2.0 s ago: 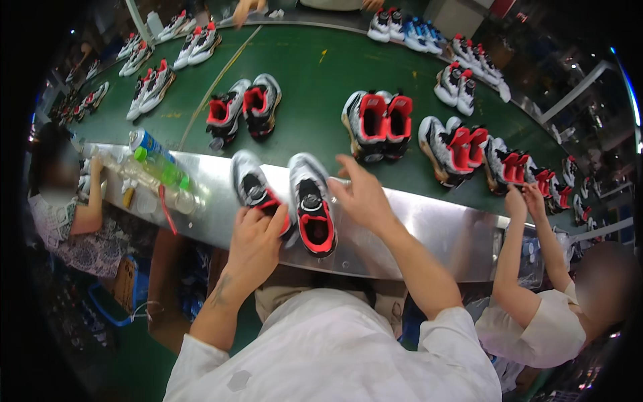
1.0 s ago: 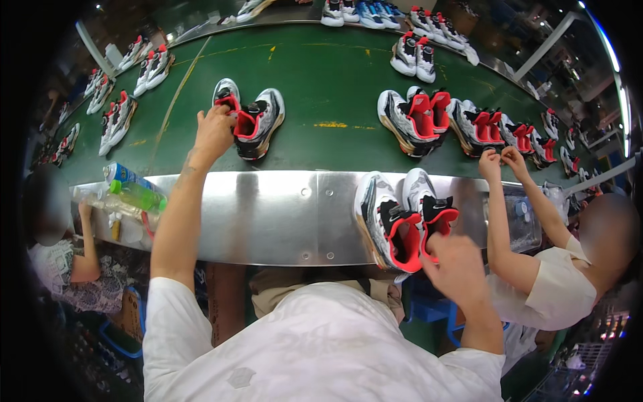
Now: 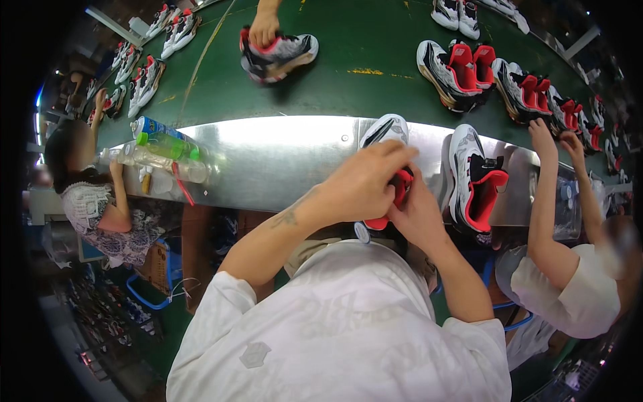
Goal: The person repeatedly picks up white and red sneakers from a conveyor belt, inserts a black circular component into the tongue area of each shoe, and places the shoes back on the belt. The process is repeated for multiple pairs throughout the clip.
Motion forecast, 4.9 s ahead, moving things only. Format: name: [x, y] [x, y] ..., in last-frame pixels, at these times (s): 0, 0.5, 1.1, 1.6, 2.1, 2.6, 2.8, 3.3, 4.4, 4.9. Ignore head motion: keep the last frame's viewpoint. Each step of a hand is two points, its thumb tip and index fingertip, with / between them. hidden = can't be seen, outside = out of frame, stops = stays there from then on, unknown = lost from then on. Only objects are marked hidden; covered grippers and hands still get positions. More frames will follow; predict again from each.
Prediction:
white and red sneaker: [385, 171] [382, 176] [379, 177] [380, 178] [380, 178] [380, 180] [379, 180] [355, 173] [275, 154] [275, 154]
white and red sneaker: [475, 183] [475, 183] [475, 183] [475, 183] [475, 183] [475, 183] [475, 183] [465, 173] [395, 176] [393, 179]
left hand: [391, 186]/[414, 157] [378, 187]/[382, 145] [368, 188]/[368, 162] [367, 191]/[367, 163] [365, 195]/[364, 166] [368, 197]/[367, 167] [369, 196]/[367, 166] [337, 188]/[340, 163] [393, 204]/[404, 196] [380, 194]/[380, 171]
right hand: [390, 195]/[405, 160] [412, 221]/[404, 195] [378, 186]/[395, 177] [373, 184]/[391, 178] [375, 193]/[393, 183] [376, 195]/[391, 183] [376, 200]/[389, 182] [458, 195]/[448, 144] [402, 206]/[415, 183] [404, 186]/[391, 174]

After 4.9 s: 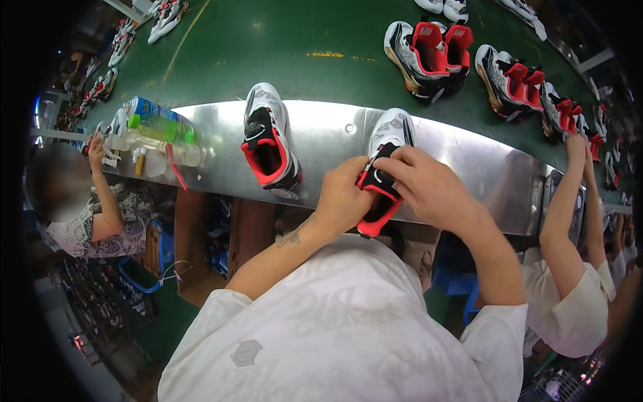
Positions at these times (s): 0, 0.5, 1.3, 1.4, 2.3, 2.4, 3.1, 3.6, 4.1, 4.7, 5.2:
white and red sneaker: [268, 140] [268, 140] [268, 140] [268, 140] [268, 140] [268, 140] [268, 140] [268, 140] [267, 145] [246, 14] [245, 27]
white and red sneaker: [385, 173] [391, 173] [399, 174] [399, 174] [400, 176] [398, 176] [403, 177] [401, 174] [323, 132] [288, 24] [274, 28]
white and red sneaker: [416, 60] [416, 60] [416, 60] [416, 60] [416, 60] [416, 60] [416, 60] [416, 60] [374, 35] [484, 195] [523, 203]
white and red sneaker: [455, 53] [455, 53] [455, 53] [455, 53] [455, 53] [455, 53] [455, 53] [455, 53] [419, 23] [522, 192] [553, 223]
white and red sneaker: [500, 82] [500, 82] [500, 82] [500, 82] [500, 82] [500, 82] [500, 82] [500, 82] [500, 82] [500, 82] [484, 62]
white and red sneaker: [528, 85] [528, 85] [528, 85] [528, 85] [528, 85] [528, 85] [528, 85] [528, 85] [528, 85] [528, 85] [519, 70]
left hand: [371, 185]/[373, 162] [374, 184]/[379, 164] [381, 185]/[384, 164] [382, 185]/[384, 163] [380, 190]/[386, 161] [383, 191]/[389, 158] [381, 190]/[387, 158] [337, 191]/[329, 152] [307, 207]/[322, 176] [264, 47]/[274, 40] [304, 95]/[306, 84]
right hand: [396, 179]/[383, 167] [391, 188]/[407, 183] [391, 189]/[409, 183] [392, 192]/[408, 180] [391, 192]/[407, 183] [388, 190]/[406, 181] [397, 191]/[408, 176] [401, 205]/[421, 170] [377, 76]/[381, 49] [475, 254]/[491, 239] [506, 123]/[503, 88]

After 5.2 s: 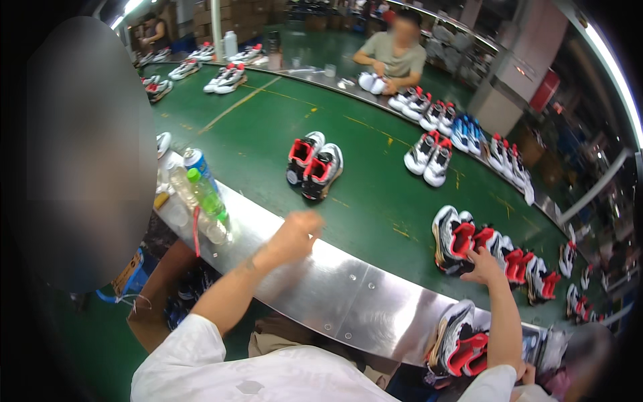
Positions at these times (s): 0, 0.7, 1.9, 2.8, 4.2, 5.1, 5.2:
white and red sneaker: [452, 239] [368, 307] [357, 315] [363, 320] stops
white and red sneaker: [480, 241] [414, 319] [422, 322] stops
left hand: [317, 233]/[322, 226] [356, 310]/[350, 301] [357, 335]/[361, 331] [345, 321]/[354, 304] [341, 327]/[351, 302] stops
right hand: [463, 280]/[468, 251] [402, 359]/[407, 326] [359, 338]/[371, 332] [358, 325]/[373, 321] [356, 327]/[371, 323] [354, 328]/[369, 323] [354, 330]/[370, 329]

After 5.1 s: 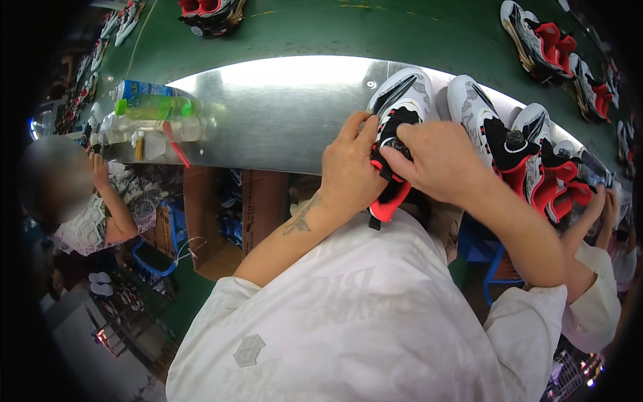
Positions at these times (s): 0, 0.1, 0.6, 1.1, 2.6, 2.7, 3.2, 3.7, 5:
white and red sneaker: [397, 143] [397, 143] [399, 146] [398, 145] [264, 111] stops
white and red sneaker: [489, 136] [489, 136] [489, 136] [489, 136] [422, 140] [421, 142] [418, 133] [413, 139] [424, 142]
left hand: [381, 160]/[378, 118] [380, 161]/[377, 119] [374, 163]/[378, 122] [382, 164]/[382, 120] [376, 145]/[384, 133] [374, 138]/[384, 120] [417, 166]/[418, 157] [407, 149]/[391, 105] [399, 154]/[403, 131]
right hand: [389, 158]/[409, 146] [391, 160]/[414, 154] [388, 166]/[419, 166] [381, 154]/[411, 162] [418, 161]/[409, 144] [418, 162]/[407, 140] [431, 156]/[441, 134] [431, 145]/[421, 123] [422, 162]/[439, 148]

